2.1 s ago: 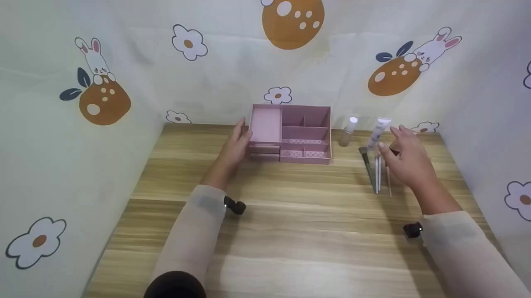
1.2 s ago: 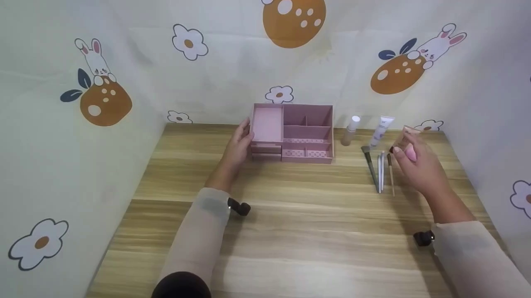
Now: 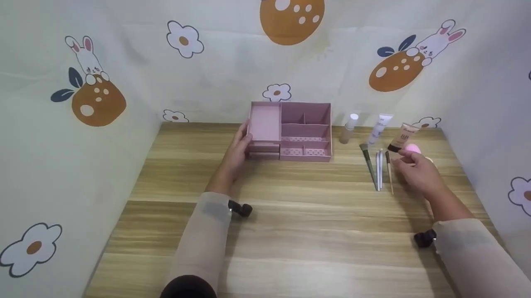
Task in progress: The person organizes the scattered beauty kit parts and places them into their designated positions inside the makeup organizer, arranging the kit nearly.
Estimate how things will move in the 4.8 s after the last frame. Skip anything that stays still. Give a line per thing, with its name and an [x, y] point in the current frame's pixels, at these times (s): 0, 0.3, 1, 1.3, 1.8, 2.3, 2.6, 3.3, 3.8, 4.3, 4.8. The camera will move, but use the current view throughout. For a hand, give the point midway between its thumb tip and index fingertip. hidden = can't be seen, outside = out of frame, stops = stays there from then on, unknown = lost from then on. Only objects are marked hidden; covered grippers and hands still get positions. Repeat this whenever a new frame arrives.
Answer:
thin beige makeup brush with dark tip: [390, 171] [390, 171] [390, 172] [392, 172] [391, 172] [391, 172] [391, 172] [391, 173] [393, 168] [376, 156] [340, 142]
right hand: [392, 157] [388, 162] [384, 172] [386, 173] [386, 174] [386, 173] [387, 174] [386, 177] [388, 172] [372, 159] [336, 146]

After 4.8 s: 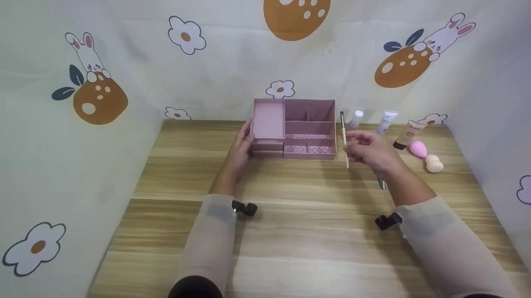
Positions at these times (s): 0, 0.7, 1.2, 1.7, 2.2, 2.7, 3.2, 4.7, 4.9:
thin beige makeup brush with dark tip: [345, 140] [297, 124] [276, 111] [258, 111] [257, 116] stops
right hand: [341, 143] [294, 128] [272, 114] [255, 115] [252, 123] [253, 124] [254, 122] [357, 141] [369, 143]

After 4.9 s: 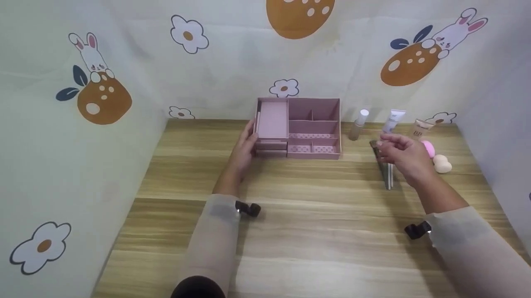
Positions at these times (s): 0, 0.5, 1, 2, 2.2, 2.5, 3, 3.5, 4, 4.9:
white makeup brush with rounded tip: [392, 172] [392, 172] [392, 172] [393, 166] [394, 166] [395, 166] [398, 161] [384, 157] [362, 153] [312, 134]
right hand: [374, 143] [386, 155] [389, 165] [389, 169] [389, 170] [390, 169] [394, 163] [381, 158] [360, 154] [309, 137]

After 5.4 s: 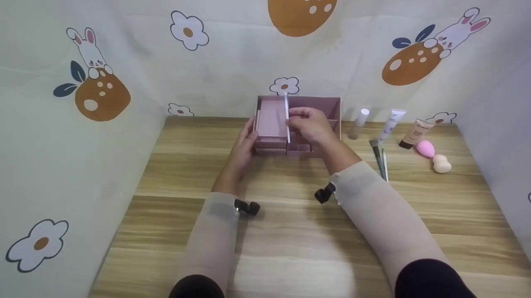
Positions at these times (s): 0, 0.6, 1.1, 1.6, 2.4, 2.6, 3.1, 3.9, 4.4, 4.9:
white makeup brush with rounded tip: [287, 118] [264, 110] [262, 115] stops
right hand: [283, 120] [261, 111] [257, 121] [258, 121] [258, 114] [260, 109] [276, 110] [344, 128] [379, 140] [384, 156]

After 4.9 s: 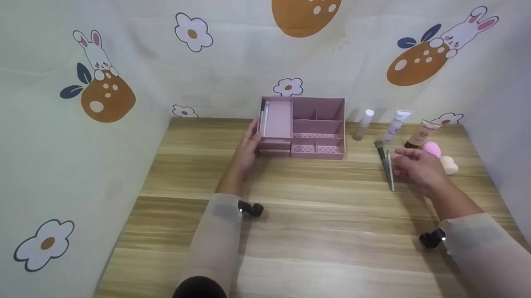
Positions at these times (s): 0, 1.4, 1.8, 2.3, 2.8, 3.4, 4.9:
slim white makeup brush: [391, 171] [395, 169] [396, 169] [391, 163] [370, 151] [343, 137] [273, 113]
right hand: [389, 157] [390, 175] [392, 174] [386, 165] [367, 154] [340, 143] [270, 113]

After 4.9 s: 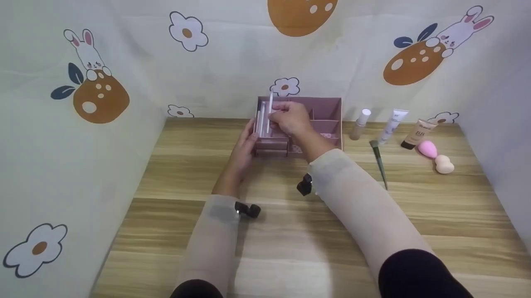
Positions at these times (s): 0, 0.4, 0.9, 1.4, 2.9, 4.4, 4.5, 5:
right hand: [266, 113] [264, 121] [268, 127] [266, 122] [341, 131] [381, 157] [379, 160] [376, 166]

